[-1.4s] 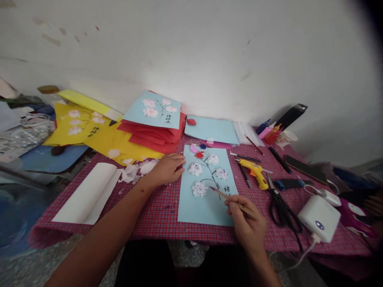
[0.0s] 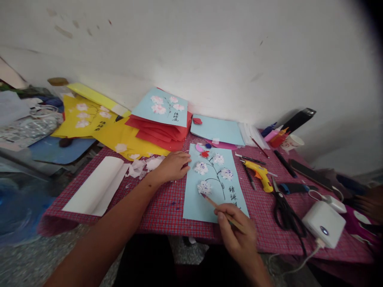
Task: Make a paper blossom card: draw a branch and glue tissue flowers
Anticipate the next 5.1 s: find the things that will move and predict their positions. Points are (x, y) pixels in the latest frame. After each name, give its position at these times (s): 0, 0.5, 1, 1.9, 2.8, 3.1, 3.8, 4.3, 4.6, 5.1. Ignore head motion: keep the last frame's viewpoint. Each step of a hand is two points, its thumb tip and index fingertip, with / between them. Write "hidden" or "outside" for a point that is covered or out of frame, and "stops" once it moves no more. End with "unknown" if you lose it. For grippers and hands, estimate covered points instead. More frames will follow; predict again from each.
wooden paintbrush: (224, 214) (226, 213) (254, 180) (247, 152) (248, 156) (248, 155) (251, 154) (246, 150) (242, 151) (240, 149)
left hand: (190, 167)/(192, 164) (190, 167)/(192, 164) (189, 167)/(191, 165) (189, 161)/(191, 162) (199, 154)/(195, 158) (199, 153)/(196, 156) (196, 152)/(194, 155) (195, 151)/(194, 154) (195, 151)/(193, 154) (206, 150)/(204, 154)
right hand: (222, 217)/(217, 214) (224, 217)/(220, 214) (253, 180)/(253, 178) (248, 160)/(244, 155) (244, 160)/(241, 156) (245, 160)/(241, 156) (244, 159)/(243, 153) (247, 158)/(247, 149) (245, 159)/(243, 153) (245, 160)/(242, 160)

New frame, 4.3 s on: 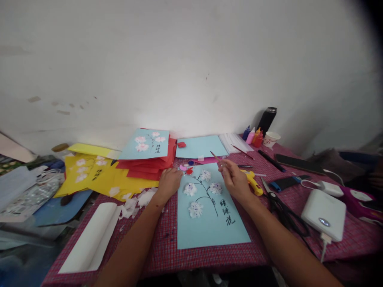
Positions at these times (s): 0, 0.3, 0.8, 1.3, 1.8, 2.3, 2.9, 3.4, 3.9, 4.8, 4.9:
wooden paintbrush: (221, 163) (218, 165) (215, 163) (199, 175) (198, 176) (200, 179) (180, 168) (176, 171) (176, 171) hidden hidden
left hand: (181, 175)/(182, 178) (181, 175)/(182, 178) (186, 173)/(187, 177) (202, 180)/(205, 181) (202, 181)/(204, 188) (202, 180)/(206, 186) (182, 170)/(183, 175) (175, 175)/(173, 178) (178, 173)/(175, 178) (183, 169)/(184, 169) (183, 168)/(187, 168)
right hand: (224, 169)/(222, 161) (222, 171)/(220, 166) (222, 172)/(221, 172) (209, 187)/(208, 192) (205, 185)/(205, 195) (205, 186)/(204, 196) (213, 174)/(211, 180) (214, 173)/(215, 179) (214, 173)/(218, 181) (230, 166)/(229, 165) (228, 169)/(227, 166)

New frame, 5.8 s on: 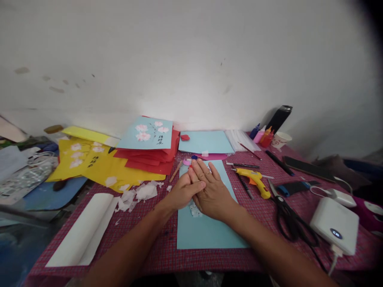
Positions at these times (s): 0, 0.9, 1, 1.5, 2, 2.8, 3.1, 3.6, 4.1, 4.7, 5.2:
left hand: (206, 184)/(211, 173) (195, 170)/(199, 167) (195, 169)/(199, 170) (196, 170)/(197, 174) (196, 173)/(196, 174) (200, 175)/(193, 186) (199, 177)/(189, 186) (198, 178)/(188, 186) (202, 178)/(195, 189) (159, 176)/(161, 180) (163, 176)/(167, 173)
right hand: (192, 191)/(188, 170) (197, 187)/(191, 169) (196, 188)/(191, 168) (194, 192)/(190, 169) (196, 190)/(190, 169) (196, 196)/(183, 177) (195, 193)/(183, 181) (195, 194)/(181, 184) (198, 194)/(185, 182) (224, 174)/(216, 175) (268, 186)/(265, 182)

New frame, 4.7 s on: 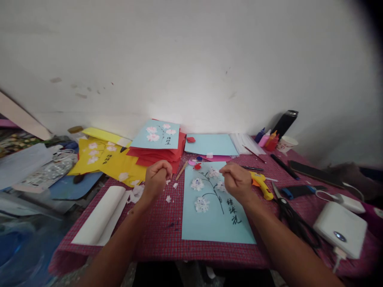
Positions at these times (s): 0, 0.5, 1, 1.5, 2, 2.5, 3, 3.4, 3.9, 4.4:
left hand: (168, 171)/(170, 175) (171, 172)/(174, 170) outside outside outside outside (188, 236)/(189, 240) (187, 231)/(190, 229) (188, 232)/(190, 231) (185, 231)/(187, 233)
right hand: (227, 173)/(219, 173) (269, 185)/(267, 182) (252, 282)/(237, 261) outside/(243, 276) outside/(233, 284) outside (267, 233)/(262, 222) (252, 205)/(252, 201) (246, 202)/(247, 198) (238, 201)/(242, 205)

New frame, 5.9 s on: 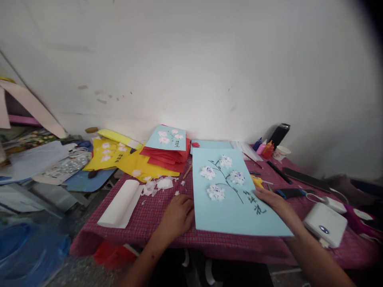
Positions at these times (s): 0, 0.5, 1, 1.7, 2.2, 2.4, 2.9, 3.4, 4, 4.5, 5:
wooden paintbrush: (187, 172) (187, 172) (187, 172) (185, 173) (227, 167) (231, 163) (233, 163) (244, 162) (259, 160) (272, 160) (273, 159)
blue card with speckled tissue blossoms: hidden (178, 137) (169, 138) stops
blank light blue paper sheet: (213, 144) (213, 144) (213, 144) (213, 144) (213, 144) (213, 144) (213, 144) (213, 144) (213, 144) (213, 144) (221, 144)
left hand: (193, 211)/(196, 209) (193, 208)/(195, 208) (193, 208)/(195, 207) (193, 207)/(193, 210) (174, 195)/(176, 191) (168, 189)/(172, 179) (176, 182)/(178, 181) (190, 181)/(191, 181) (213, 157)/(213, 158) (221, 158)/(221, 157) (220, 158)/(221, 157)

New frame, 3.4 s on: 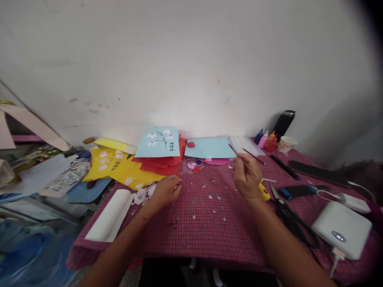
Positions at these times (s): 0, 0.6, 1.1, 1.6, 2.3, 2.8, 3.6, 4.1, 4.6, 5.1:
wooden paintbrush: (236, 162) (252, 160) (268, 158) (270, 156) (266, 159) (263, 159) (260, 157) (261, 158) (264, 158) (274, 158)
blank light blue paper sheet: (210, 147) (210, 147) (210, 147) (214, 142) (214, 141) (217, 141) (213, 127) (217, 125) (221, 125) (224, 141)
left hand: (180, 186)/(182, 186) (207, 157)/(207, 158) (216, 157)/(217, 156) (216, 157)/(217, 156) (215, 153)/(214, 154) (214, 148)/(214, 149) (205, 130)/(204, 131) (204, 127)/(203, 128) (204, 128)/(202, 128) (193, 160)/(190, 166)

